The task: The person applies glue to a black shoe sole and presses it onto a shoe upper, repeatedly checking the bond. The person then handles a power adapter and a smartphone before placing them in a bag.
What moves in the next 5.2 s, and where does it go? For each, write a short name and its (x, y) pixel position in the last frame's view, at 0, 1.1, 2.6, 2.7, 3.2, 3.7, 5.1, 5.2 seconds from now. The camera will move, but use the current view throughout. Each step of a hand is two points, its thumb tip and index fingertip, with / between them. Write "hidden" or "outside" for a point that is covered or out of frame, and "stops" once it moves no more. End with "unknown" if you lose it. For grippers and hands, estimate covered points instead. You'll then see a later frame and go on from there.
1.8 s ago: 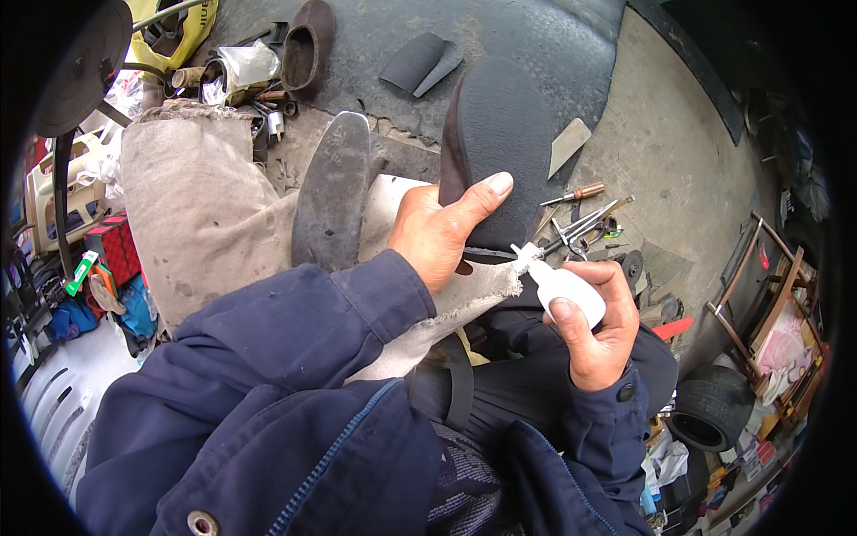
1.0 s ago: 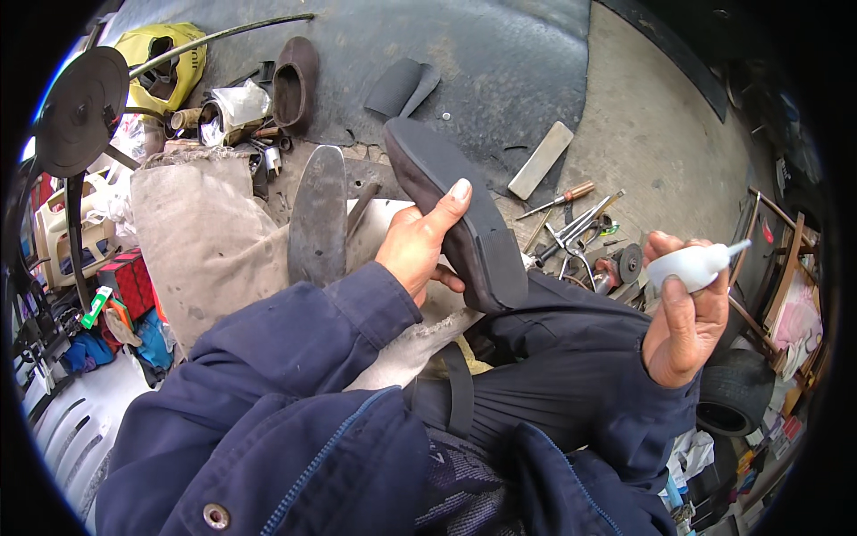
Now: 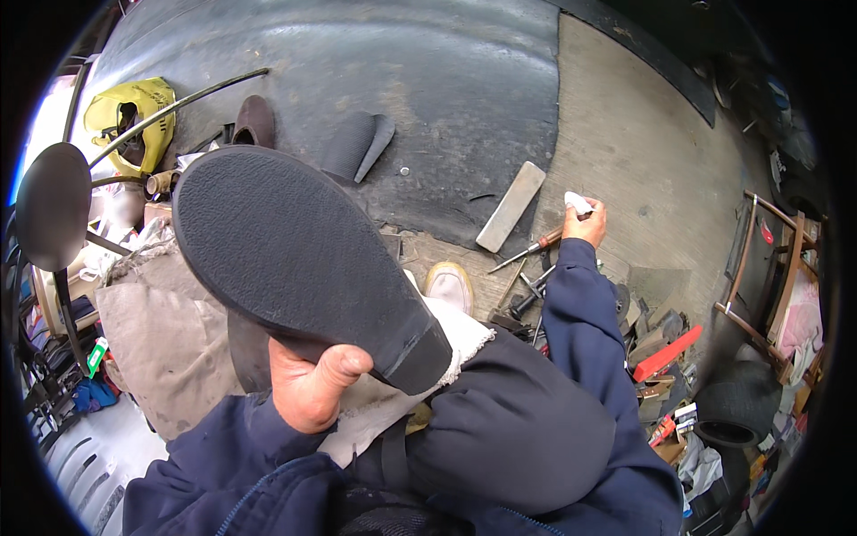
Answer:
brown suede shoe with black sole: (311, 264) (353, 386) (373, 328) (371, 328) (393, 322) (385, 320) (403, 332) (403, 334)
left hand: (357, 374)/(336, 274) (345, 463)/(387, 419) (381, 438)/(400, 411) (382, 438)/(401, 414) (391, 420)/(400, 394) (379, 419)/(392, 389) (388, 418)/(400, 394) (388, 420)/(402, 394)
right hand: (571, 204)/(585, 200) (380, 488)/(399, 397) (402, 434)/(394, 389) (405, 432)/(399, 392) (417, 418)/(414, 390) (401, 418)/(397, 379) (406, 421)/(409, 382) (406, 422)/(409, 384)

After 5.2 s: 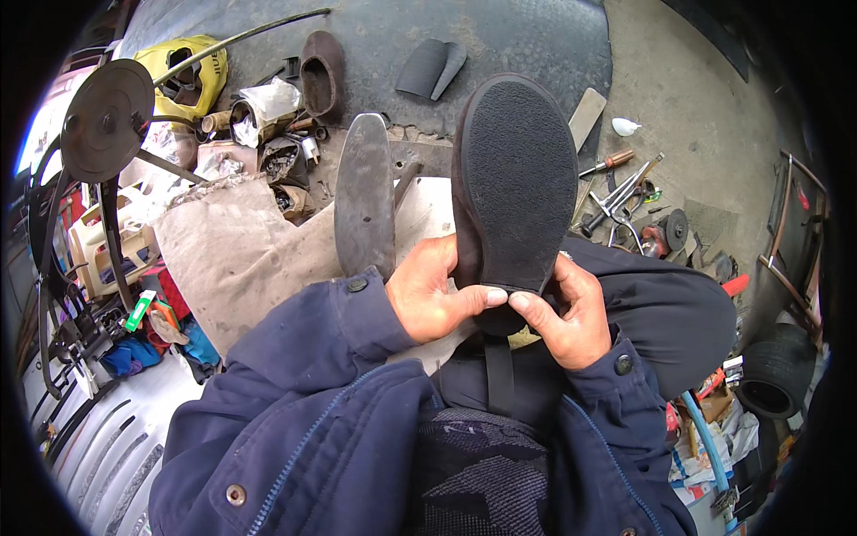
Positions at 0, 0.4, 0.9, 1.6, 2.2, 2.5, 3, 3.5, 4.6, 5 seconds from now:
brown suede shoe with black sole: (513, 201) (520, 195) (514, 189) (500, 181) (440, 274) (449, 317) (458, 396) (469, 319) (442, 281) (457, 289)
left hand: (499, 295)/(510, 269) (502, 285)/(513, 263) (501, 272)/(514, 244) (508, 274)/(519, 233) (500, 310)/(514, 264) (508, 363)/(524, 303) (486, 398)/(519, 358) (504, 347)/(535, 284) (515, 348)/(527, 249) (512, 340)/(524, 241)
right hand: (517, 296)/(516, 259) (528, 282)/(525, 249) (527, 266)/(524, 232) (532, 259)/(524, 221) (601, 210)/(556, 189) (570, 217)/(524, 203) (543, 254)/(479, 253) (540, 220)/(485, 220) (534, 214)/(464, 227) (538, 212)/(471, 223)

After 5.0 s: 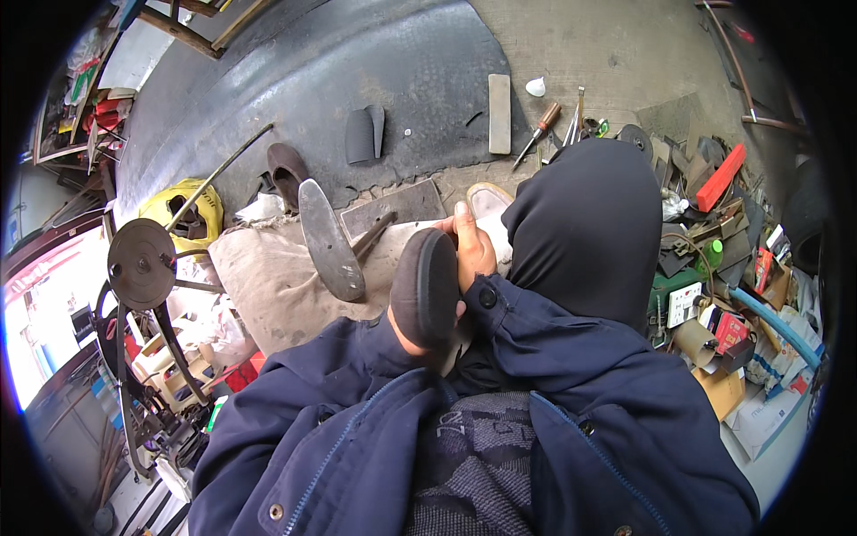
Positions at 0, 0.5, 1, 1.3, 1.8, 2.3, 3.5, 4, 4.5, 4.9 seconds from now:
brown suede shoe with black sole: (426, 288) (407, 280) (399, 235) (414, 236) (433, 235) (455, 236) (489, 218) (490, 216) (484, 214) (489, 227)
left hand: (473, 305)/(450, 228) (454, 305)/(449, 269) (449, 296)/(454, 220) (447, 299)/(452, 253) (448, 304)/(454, 269) (453, 302)/(460, 276) (486, 292)/(484, 246) (495, 282)/(488, 248) (491, 280)/(486, 250) (486, 285)/(483, 247)
right hand: (469, 201)/(430, 237) (476, 202)/(435, 234) (470, 197)/(435, 223) (470, 210)/(442, 223) (458, 214)/(446, 215) (444, 231)/(449, 211) (508, 207)/(491, 207) (495, 204)/(473, 210) (486, 193)/(460, 204) (481, 188)/(453, 200)

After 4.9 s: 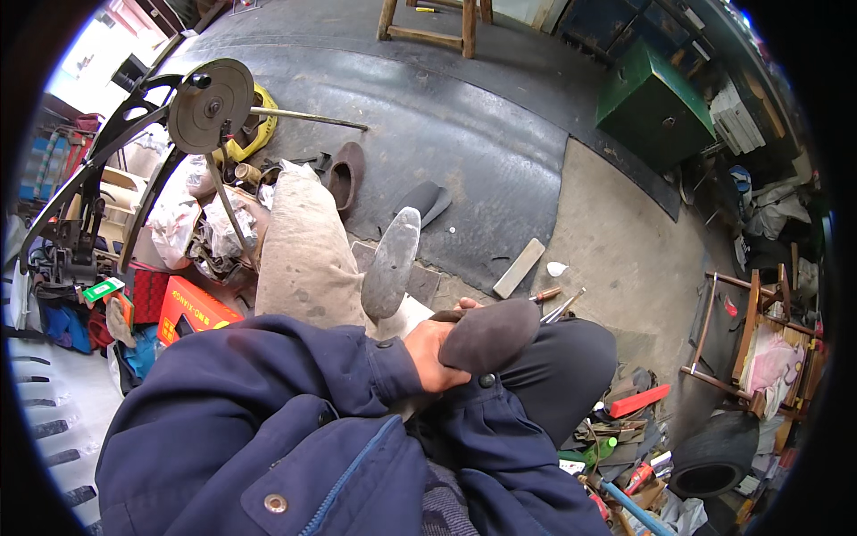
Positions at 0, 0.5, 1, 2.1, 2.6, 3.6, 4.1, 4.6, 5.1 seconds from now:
brown suede shoe with black sole: (487, 336) (470, 383) (419, 383) (441, 379) (461, 382) (469, 375) (488, 359) (485, 366) (487, 356)
left hand: (471, 372)/(486, 346) (459, 408)/(489, 370) (434, 379)/(449, 361) (444, 381)/(449, 367) (446, 381)/(454, 364) (449, 382)/(458, 359) (460, 372)/(472, 352) (451, 381)/(468, 353) (449, 378)/(461, 352)
right hand: (491, 308)/(467, 302) (481, 306)/(449, 308) (463, 312)/(449, 308) (469, 315)/(450, 317) (454, 325)/(456, 323) (494, 320)/(461, 320) (466, 314)/(459, 325) (461, 321)/(447, 328) (465, 317)/(448, 329)

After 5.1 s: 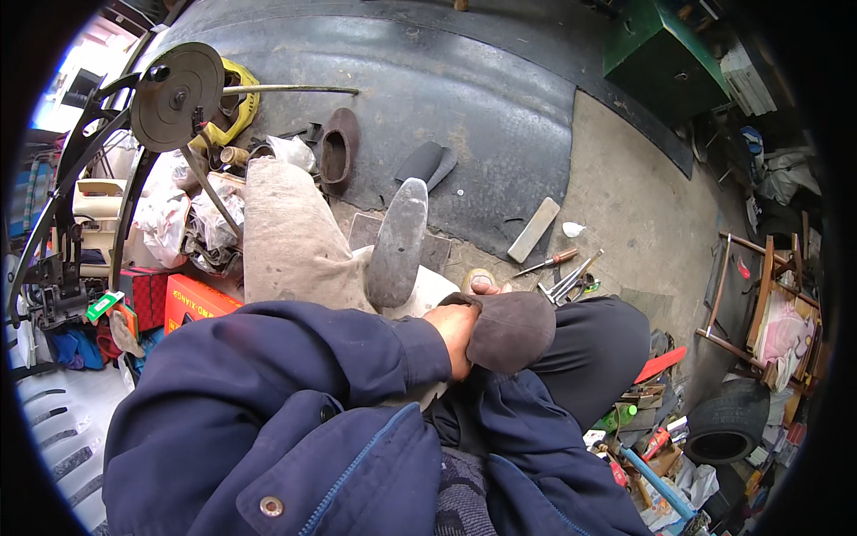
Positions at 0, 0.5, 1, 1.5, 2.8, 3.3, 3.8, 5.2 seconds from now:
brown suede shoe with black sole: (506, 330) (508, 324) (508, 325) (506, 323) (451, 255) (445, 255) (442, 258) (445, 241)
left hand: (468, 356)/(479, 327) (470, 351)/(485, 324) (469, 349)/(483, 324) (467, 347)/(487, 329) (458, 331)/(486, 285) (449, 331)/(461, 302) (469, 354)/(481, 296) (495, 352)/(504, 287)
right hand: (481, 288)/(463, 303) (479, 282)/(462, 296) (482, 281)/(468, 293) (479, 279)/(460, 296) (507, 265)/(474, 270) (498, 260)/(466, 281) (503, 260)/(478, 279) (514, 293)/(498, 286)

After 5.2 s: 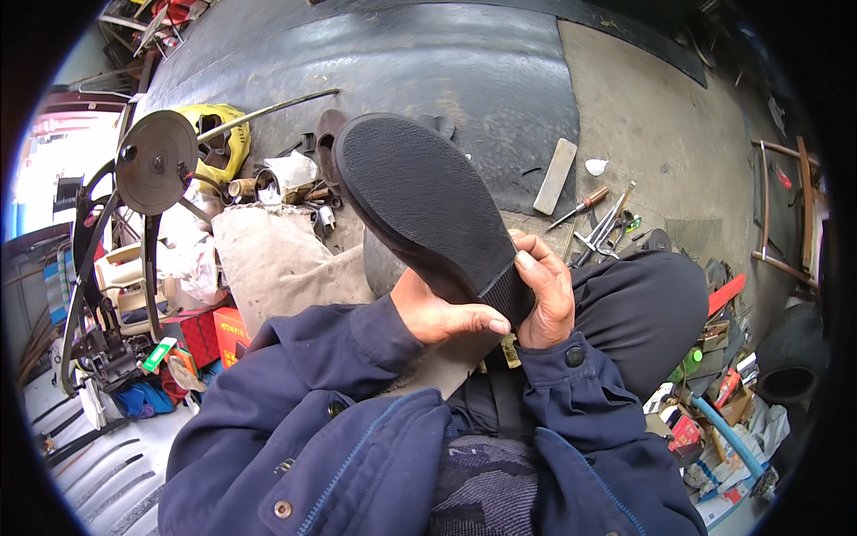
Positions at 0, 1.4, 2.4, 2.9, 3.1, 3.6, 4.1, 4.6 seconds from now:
brown suede shoe with black sole: (431, 217) (437, 217) (467, 193) (468, 200) (447, 218) (419, 230) (434, 204) (469, 229)
left hand: (506, 328)/(509, 252) (501, 300)/(510, 258) (513, 308)/(507, 286) (507, 323)/(503, 286) (506, 329)/(509, 260) (497, 319)/(499, 274) (495, 285)/(496, 245) (475, 240)/(490, 241)
right hand: (523, 256)/(506, 251) (528, 267)/(507, 266) (526, 245)/(507, 235) (527, 249)/(519, 239) (526, 249)/(521, 239) (528, 249)/(525, 240) (517, 247)/(508, 227) (518, 249)/(496, 231)

